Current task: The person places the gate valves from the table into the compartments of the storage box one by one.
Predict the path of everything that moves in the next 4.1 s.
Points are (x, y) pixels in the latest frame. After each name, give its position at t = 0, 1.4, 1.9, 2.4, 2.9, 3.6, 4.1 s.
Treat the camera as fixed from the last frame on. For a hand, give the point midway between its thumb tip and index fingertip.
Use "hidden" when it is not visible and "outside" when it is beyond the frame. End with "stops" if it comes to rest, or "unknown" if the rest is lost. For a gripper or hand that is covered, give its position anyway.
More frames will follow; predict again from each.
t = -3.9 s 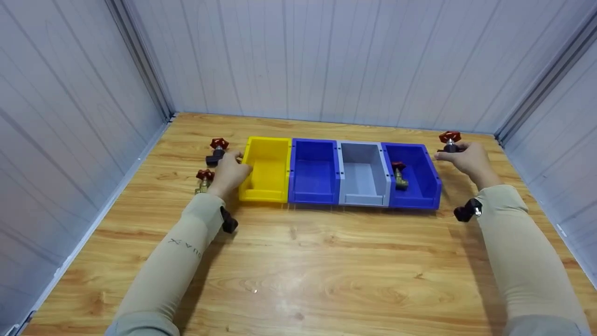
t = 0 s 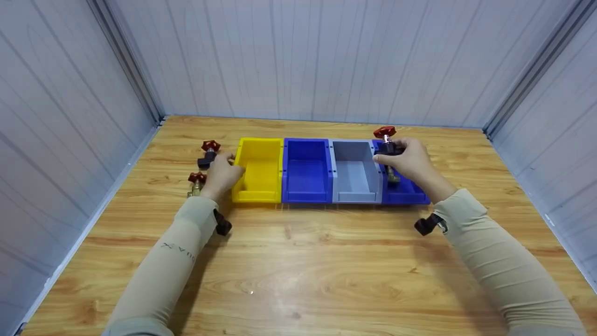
black gate valve with red handwheel: hidden (360, 150) (355, 152) (350, 155) (349, 157) stops

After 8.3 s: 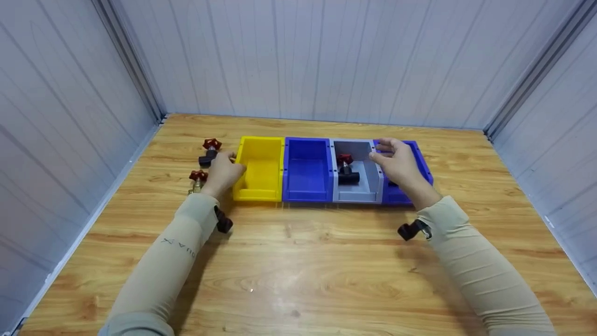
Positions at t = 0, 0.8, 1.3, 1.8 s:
left hand: (240, 161) (240, 157) (229, 148) (218, 142)
right hand: (371, 145) (400, 144) (414, 151) (414, 157)

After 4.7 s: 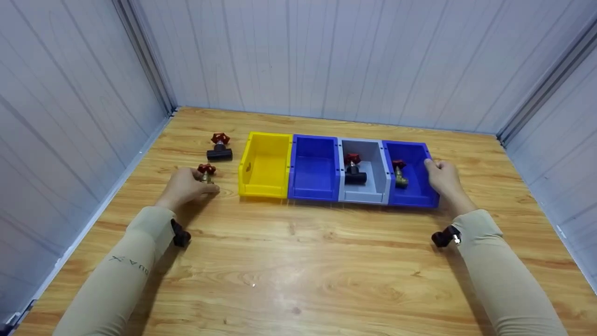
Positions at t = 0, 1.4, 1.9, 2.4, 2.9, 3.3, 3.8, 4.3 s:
brass gate valve with red handwheel: (206, 178) (204, 157) (210, 148) (221, 141) (231, 138) (238, 137) (245, 136) (255, 136)
left hand: (211, 186) (212, 165) (218, 151) (228, 145) (237, 142) (240, 136) (244, 135) (253, 135)

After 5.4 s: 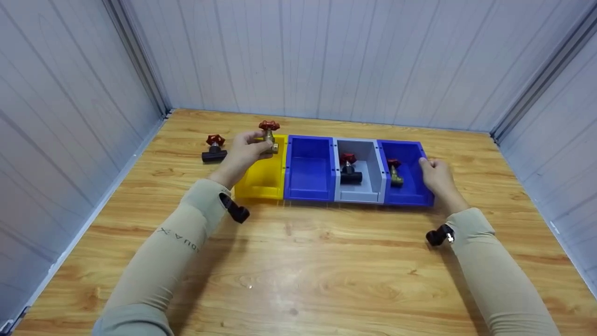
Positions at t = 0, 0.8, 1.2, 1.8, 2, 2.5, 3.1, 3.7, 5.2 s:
brass gate valve with red handwheel: (270, 137) (284, 138) (292, 139) (301, 143) (304, 144) (310, 147) (316, 152) (318, 156) (319, 165)
left hand: (268, 137) (282, 137) (290, 139) (298, 143) (300, 145) (305, 147) (312, 153) (314, 157) (316, 163)

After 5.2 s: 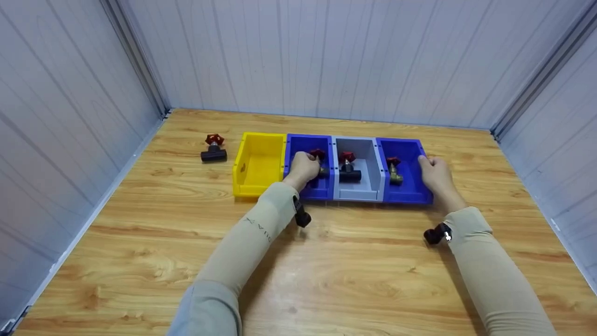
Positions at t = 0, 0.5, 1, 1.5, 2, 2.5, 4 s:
left hand: (315, 162) (315, 165) (316, 159) (320, 149) (318, 144) (307, 139) (272, 130)

